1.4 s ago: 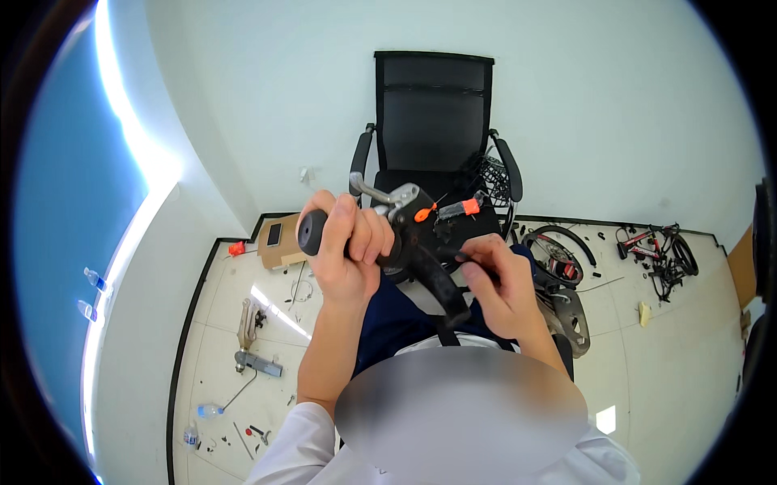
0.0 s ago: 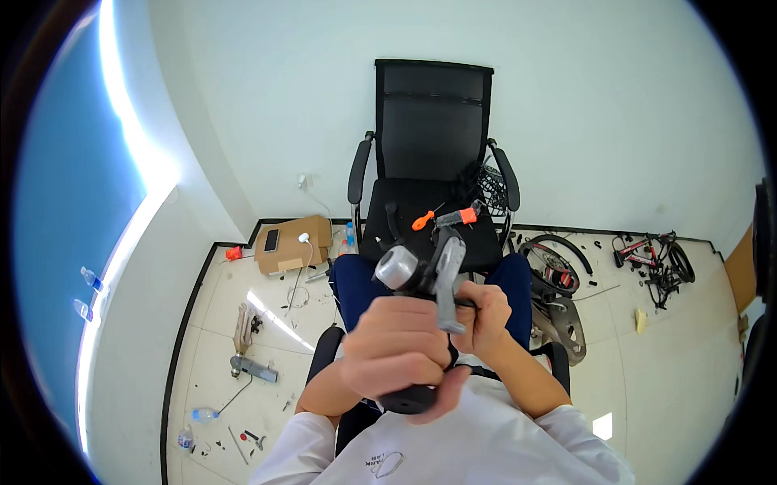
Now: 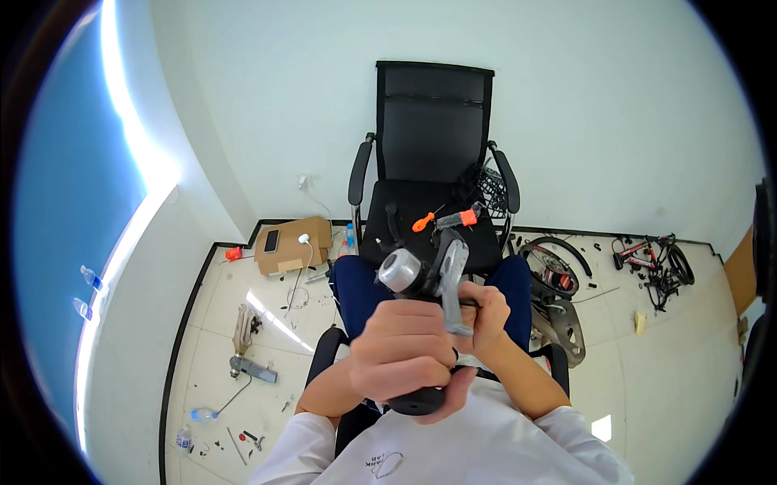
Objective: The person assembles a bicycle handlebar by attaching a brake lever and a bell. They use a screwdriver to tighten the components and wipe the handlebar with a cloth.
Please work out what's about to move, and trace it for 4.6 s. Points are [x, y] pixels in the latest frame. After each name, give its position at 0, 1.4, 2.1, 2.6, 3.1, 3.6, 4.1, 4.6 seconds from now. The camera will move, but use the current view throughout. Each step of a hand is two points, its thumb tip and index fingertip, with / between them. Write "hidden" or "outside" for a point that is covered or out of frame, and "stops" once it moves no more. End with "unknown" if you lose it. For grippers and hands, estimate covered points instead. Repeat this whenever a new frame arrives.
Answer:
black handlebar half with grip, silver brake lever and bell: [421, 301] [417, 261] [406, 274] [414, 293] [402, 285] [394, 274] [380, 261] [382, 258]
black L-shaped hex key: [469, 303] [456, 258] hidden hidden hidden [459, 267] [421, 260] [422, 260]
left hand: [455, 357]/[432, 372] [372, 245]/[360, 266] [365, 215]/[352, 245] [395, 218]/[374, 240] [396, 227]/[369, 246] [372, 217]/[351, 243] [364, 294]/[346, 300] [359, 286]/[346, 294]
right hand: [448, 298]/[453, 292] [449, 269]/[459, 268] [433, 277]/[446, 266] [436, 289]/[469, 277] [432, 297]/[460, 286] [459, 275]/[467, 290] [423, 266]/[419, 284] [419, 267]/[422, 277]

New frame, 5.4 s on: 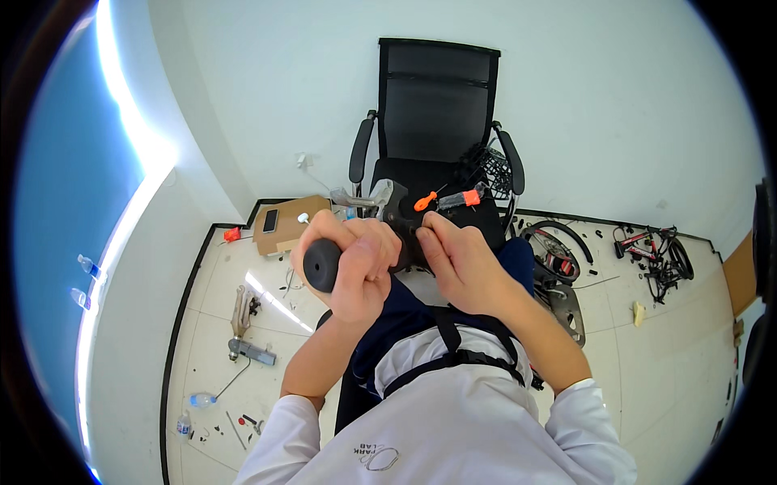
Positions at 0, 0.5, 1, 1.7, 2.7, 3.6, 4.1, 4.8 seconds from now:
black handlebar half with grip, silver brake lever and bell: [388, 240] [394, 240] [453, 249] [495, 247] [498, 245] [466, 226] [429, 204] [430, 198]
bare black handlebar half with black lever mount: hidden hidden [405, 185] [390, 225] [402, 202] [421, 162] stops
left hand: [363, 242]/[351, 259] [371, 201]/[355, 221] [443, 238]/[436, 225] [407, 246]/[395, 251] [418, 224]/[407, 220] [409, 172]/[406, 156] [430, 194]/[426, 197] [430, 184]/[433, 195]
right hand: [419, 237]/[432, 246] [425, 230]/[436, 239] [469, 245]/[468, 263] [512, 245]/[515, 258] [511, 246]/[514, 258] [475, 225]/[481, 234] [440, 199]/[441, 209] [440, 200]/[445, 198]

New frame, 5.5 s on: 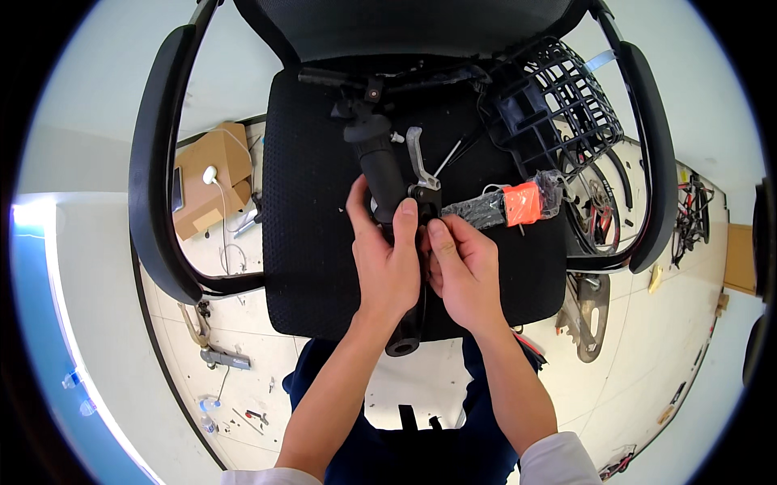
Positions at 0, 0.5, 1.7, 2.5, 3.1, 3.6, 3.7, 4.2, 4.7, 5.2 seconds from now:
black handlebar half with grip, silver brake lever and bell: [398, 218] [393, 232] [406, 240] [393, 242] [384, 249] [377, 251] [377, 250] [372, 243] [431, 256] [392, 251]
black L-shaped hex key: [443, 235] [442, 237] [448, 255] [431, 258] [428, 248] [408, 252] [409, 254] [423, 273] [476, 259] [519, 247]
left hand: [405, 200]/[387, 187] [419, 222]/[375, 190] [423, 220]/[416, 208] [353, 203]/[408, 198] [352, 231]/[366, 199] [342, 218]/[372, 207] [342, 220]/[372, 210] [337, 216]/[381, 223] [411, 245]/[397, 221] [353, 210]/[379, 202]
right hand: [432, 224]/[426, 249] [437, 238]/[434, 256] [445, 261]/[456, 250] [432, 268]/[439, 252] [423, 256]/[412, 269] [401, 267]/[410, 266] [400, 271]/[408, 272] [423, 279]/[423, 297] [525, 232]/[504, 236] [506, 247]/[501, 241]

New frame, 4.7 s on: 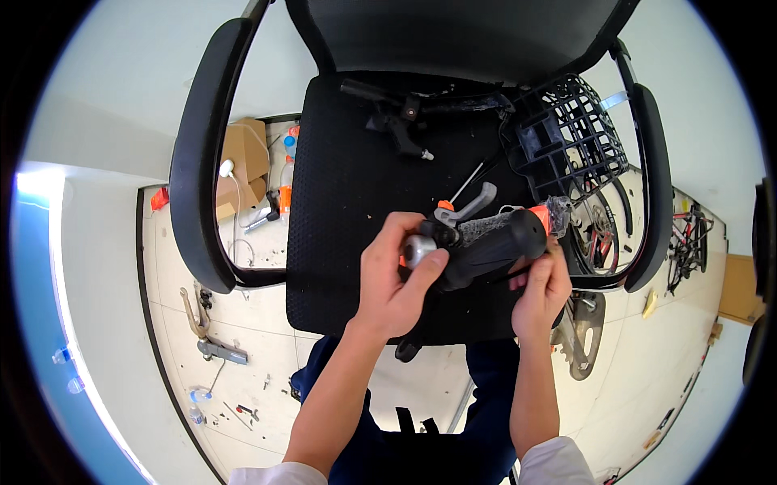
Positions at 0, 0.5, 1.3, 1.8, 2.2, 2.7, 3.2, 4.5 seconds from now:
black handlebar half with grip, silver brake lever and bell: [454, 264] [416, 258] [428, 261] [424, 262] [417, 264] [413, 262] [407, 262] [439, 273]
black L-shaped hex key: [493, 270] [530, 262] [512, 281] [508, 279] [487, 300] [485, 290] [481, 298] [531, 272]
left hand: [437, 253]/[426, 230] [383, 216]/[406, 212] [402, 216]/[428, 211] [401, 220]/[423, 210] [404, 222]/[423, 227] [390, 225]/[407, 222] [388, 216]/[391, 204] [415, 236]/[441, 236]
right hand: [536, 249]/[517, 252] [519, 261]/[515, 256] [485, 277]/[488, 271] [479, 285]/[482, 265] [501, 309]/[474, 284] [554, 259]/[469, 278] [494, 282]/[462, 279] [607, 235]/[568, 282]

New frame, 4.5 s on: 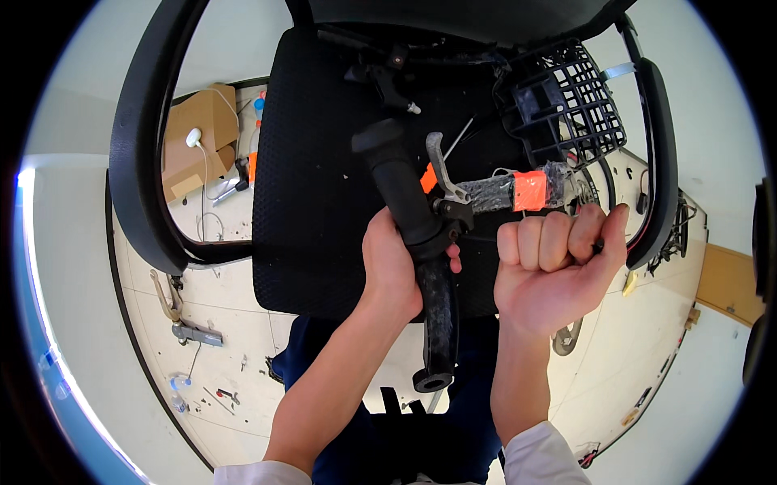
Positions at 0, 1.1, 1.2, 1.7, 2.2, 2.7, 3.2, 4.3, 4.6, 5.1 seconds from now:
black handlebar half with grip, silver brake lever and bell: [426, 242] [446, 255] [447, 255] [461, 279] [445, 227] [480, 240] [490, 240] [450, 230] [453, 234] [449, 242]
black L-shaped hex key: [540, 242] [550, 247] [549, 246] [554, 342] [543, 231] [556, 232] [564, 232] [551, 243] [553, 245] [552, 255]
left hand: [399, 199]/[428, 200] [419, 214]/[446, 220] [420, 215]/[447, 222] [461, 233]/[481, 242] [409, 179]/[435, 175] [425, 190]/[445, 198] [442, 188]/[448, 201] [474, 198]/[446, 188] [479, 196]/[449, 189] [477, 199]/[455, 200]
right hand: [627, 206]/[582, 255] [645, 212]/[576, 262] [646, 208]/[578, 261] [518, 432]/[544, 363] [624, 226]/[592, 257] [596, 234]/[578, 239] [598, 233]/[583, 236] [595, 265]/[578, 263] [592, 270]/[580, 268] [585, 280]/[580, 279]

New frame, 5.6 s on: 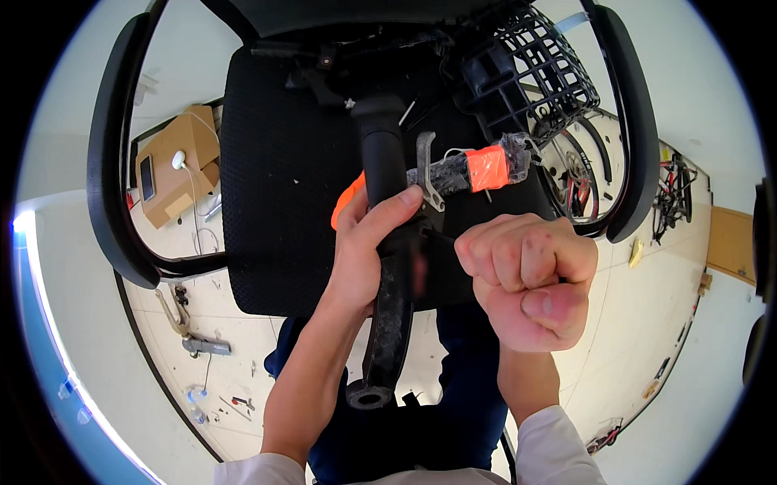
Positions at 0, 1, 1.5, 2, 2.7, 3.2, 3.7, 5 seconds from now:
black handlebar half with grip, silver brake lever and bell: [395, 240] [379, 228] [383, 213] [358, 208] [380, 222] [377, 219] [375, 221] [437, 231]
black L-shaped hex key: [498, 250] [465, 223] [493, 206] [459, 206] [494, 194] [421, 206] [414, 208] hidden
left hand: [414, 188]/[413, 203] [376, 172]/[396, 202] [326, 174]/[377, 166] [322, 170]/[352, 170] [391, 177]/[397, 179] [379, 165]/[385, 183] [384, 162]/[375, 189] [436, 233]/[433, 276]
right hand: [523, 308]/[541, 282] [522, 248]/[489, 224] [576, 205]/[546, 226] [519, 224]/[465, 195] [498, 207]/[489, 187] [421, 213]/[418, 209] [412, 215]/[414, 221] [480, 232]/[501, 231]

